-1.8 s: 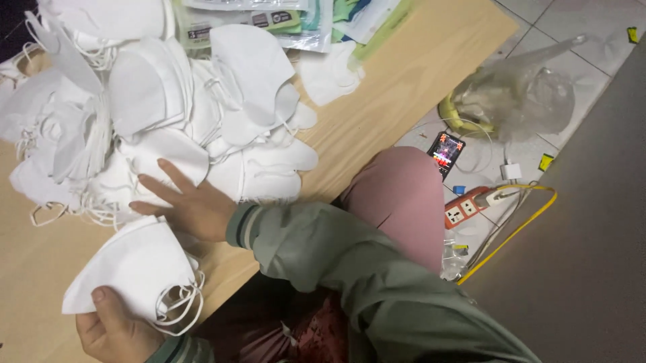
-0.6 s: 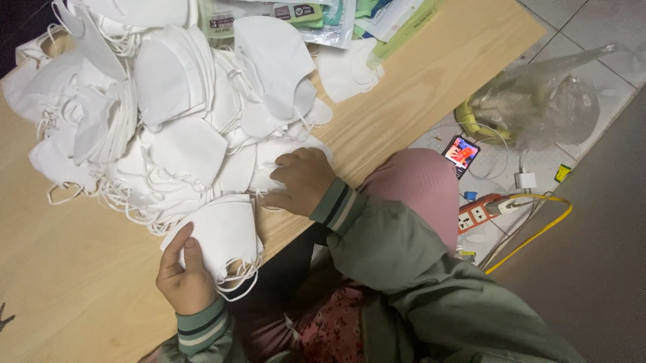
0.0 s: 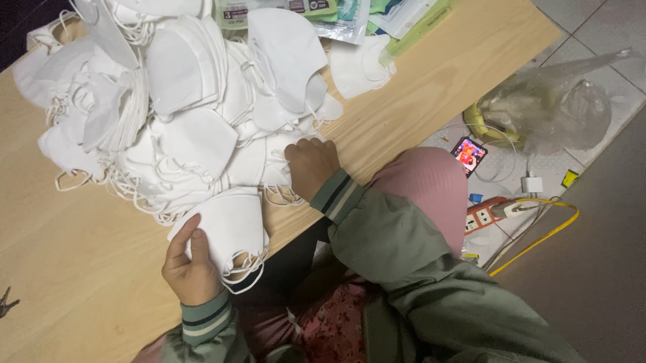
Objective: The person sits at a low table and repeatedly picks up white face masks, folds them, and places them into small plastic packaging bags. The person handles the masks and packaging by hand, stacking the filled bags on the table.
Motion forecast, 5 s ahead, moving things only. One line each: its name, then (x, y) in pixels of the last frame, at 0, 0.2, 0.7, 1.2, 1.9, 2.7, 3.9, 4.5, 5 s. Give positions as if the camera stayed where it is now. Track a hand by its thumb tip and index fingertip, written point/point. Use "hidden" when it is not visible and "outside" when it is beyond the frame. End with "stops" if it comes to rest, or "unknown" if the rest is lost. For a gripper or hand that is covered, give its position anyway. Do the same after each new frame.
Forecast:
stack of white face masks: (230, 230) (225, 230) (233, 232) (239, 235) (230, 231) (225, 237) (155, 257) (205, 242) (231, 235)
white face mask: (283, 159) (287, 163) (275, 153) (244, 202) hidden hidden hidden hidden hidden
white face mask: hidden hidden hidden hidden hidden hidden (244, 183) (246, 182) (245, 165)
left hand: (198, 234)/(197, 220) (197, 238)/(190, 223) (198, 232)/(199, 220) (207, 228)/(210, 221) (205, 234)/(201, 222) (188, 232)/(200, 219) (133, 264)/(41, 292) (173, 250)/(168, 238) (185, 228)/(203, 218)
right hand: (298, 162)/(295, 163) (306, 154)/(306, 151) (314, 161)/(305, 152) (250, 241)/(243, 236) (240, 155)/(263, 144) (290, 149)/(287, 141) (262, 197)/(253, 177) (234, 154)/(240, 160) (281, 173)/(275, 161)

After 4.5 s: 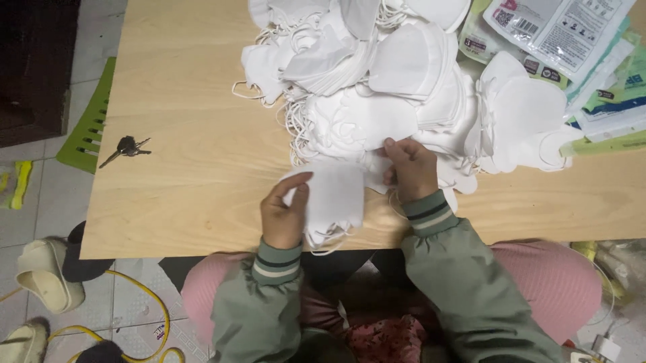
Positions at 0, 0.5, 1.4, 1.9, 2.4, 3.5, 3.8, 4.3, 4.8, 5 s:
stack of white face masks: (331, 197) (348, 204) (347, 198) (347, 201) (348, 199) (342, 199) (296, 171) (293, 176) (338, 196) (295, 182)
white face mask: (382, 169) (411, 156) hidden hidden hidden hidden hidden hidden hidden hidden
white face mask: hidden hidden (380, 151) (427, 145) hidden hidden hidden hidden hidden hidden
white face mask: hidden hidden hidden hidden hidden hidden (357, 192) (382, 174) hidden hidden
left hand: (304, 187)/(308, 175) (321, 176)/(331, 176) (323, 185)/(324, 173) (322, 183)/(328, 175) (320, 181)/(324, 178) (318, 182)/(297, 159) (265, 177)/(266, 166) (266, 181)/(269, 166) (312, 187)/(310, 174) (274, 177)/(244, 156)
right hand: (390, 142)/(387, 149) (439, 181)/(441, 168) (394, 130)/(391, 139) (457, 155)/(464, 153) (392, 171)/(390, 161) (368, 201)/(375, 180) (357, 196)/(383, 164) (418, 169)/(425, 166) (375, 189)/(387, 170) (370, 195)/(395, 159)

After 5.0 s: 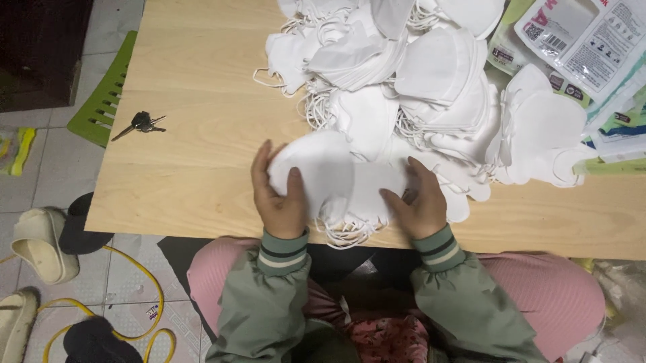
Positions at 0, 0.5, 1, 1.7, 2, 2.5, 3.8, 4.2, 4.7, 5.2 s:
stack of white face masks: (315, 173) (319, 172) (322, 174) (308, 167) (308, 165) (352, 194) (319, 168) (328, 175) (359, 203) (336, 185)
white face mask: (376, 192) (408, 174) hidden hidden hidden hidden hidden hidden hidden hidden
white face mask: hidden hidden (372, 194) (356, 198) (375, 185) hidden hidden hidden hidden hidden
white face mask: hidden hidden hidden hidden hidden hidden (397, 185) (402, 182) (375, 201) hidden
left hand: (294, 167)/(267, 142) (297, 167)/(298, 157) (298, 168)/(269, 143) (283, 171)/(286, 157) (280, 171)/(284, 158) (336, 182)/(332, 174) (287, 172)/(290, 161) (296, 173)/(302, 161) (354, 200)/(346, 176) (304, 175)/(307, 163)
right hand: (384, 193)/(412, 159) (444, 175)/(447, 169) (372, 196)/(391, 171) (373, 202)/(382, 183) (416, 178)/(415, 176) (390, 194)/(391, 183) (413, 188)/(431, 172) (421, 184)/(430, 179) (377, 206)/(389, 195) (408, 186)/(427, 163)

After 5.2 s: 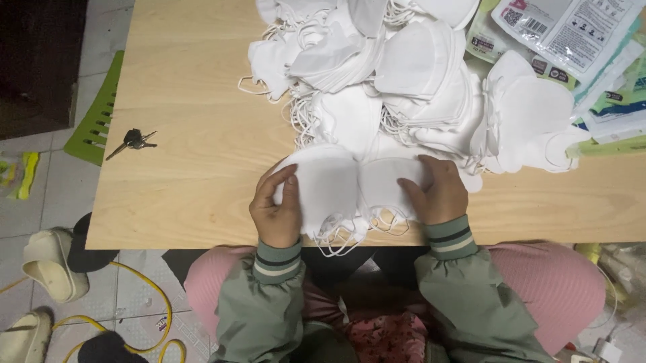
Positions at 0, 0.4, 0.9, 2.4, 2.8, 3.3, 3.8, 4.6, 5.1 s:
stack of white face masks: (325, 186) (317, 182) (339, 193) (298, 172) (298, 173) (305, 181) (358, 205) (351, 197) (306, 183)
white face mask: (389, 184) (403, 169) hidden hidden hidden hidden hidden hidden hidden
white face mask: hidden hidden hidden (352, 205) (353, 204) (394, 174) hidden hidden hidden
left hand: (293, 178)/(295, 166) (285, 174)/(288, 162) (307, 183)/(302, 166) (268, 171)/(261, 164) (266, 172)/(260, 166) (272, 177)/(272, 162) (331, 185)/(336, 177) (329, 181)/(324, 184) (272, 185)/(275, 176)
right hand: (402, 181)/(420, 157) (448, 168)/(454, 161) (400, 178)/(412, 161) (358, 207)/(363, 195) (360, 203)/(370, 186) (426, 179)/(434, 168) (391, 194)/(395, 179) (379, 195)/(383, 185) (358, 154)/(377, 136)

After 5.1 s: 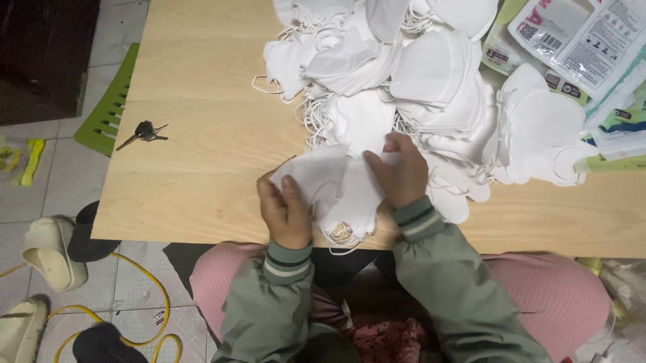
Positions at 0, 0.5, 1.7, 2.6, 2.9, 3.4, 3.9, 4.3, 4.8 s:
stack of white face masks: (318, 182) (317, 182) (330, 174) (377, 171) (377, 180) (377, 173) (355, 150) (354, 148) (326, 133)
left hand: (286, 182)/(287, 173) (273, 182)/(276, 164) (300, 178)/(305, 163) (347, 150)/(351, 149) (346, 157)/(350, 157) (341, 152)/(347, 151) (329, 136)/(335, 115) (329, 136)/(313, 104) (302, 132)/(306, 116)
right hand: (368, 156)/(388, 139) (403, 143)/(408, 141) (402, 158)/(408, 152) (426, 159)/(425, 149) (418, 165)/(415, 159) (411, 173)/(417, 166) (479, 143)/(472, 141) (408, 146)/(412, 143) (430, 137)/(434, 135)

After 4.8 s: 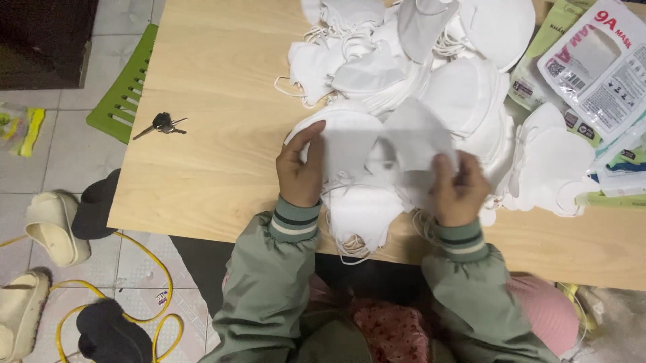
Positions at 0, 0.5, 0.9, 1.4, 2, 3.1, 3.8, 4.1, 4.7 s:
stack of white face masks: (341, 143) (369, 172) (332, 139) (332, 133) (359, 160) (380, 190) (377, 179) (375, 177) (369, 174)
white face mask: (414, 141) (376, 174) hidden hidden hidden hidden hidden hidden hidden
small bunch of white face masks: (361, 214) (361, 214) (358, 212) (405, 182) (415, 176) (432, 163) (423, 174) (422, 175) (415, 184)
left hand: (318, 139)/(323, 125) (354, 152)/(353, 144) (285, 124)/(296, 131) (294, 127)/(299, 127) (324, 139)/(331, 125) (372, 169)/(373, 152) (355, 157)/(362, 148) (351, 155)/(358, 146) (353, 154)/(357, 141)
right hand: (441, 155)/(444, 152) (401, 175)/(402, 169) (364, 209)/(395, 171) (415, 184)/(441, 162) (439, 176)/(453, 169) (409, 182)/(412, 176) (439, 176)/(442, 175) (441, 176)/(453, 168) (434, 186)/(444, 175)

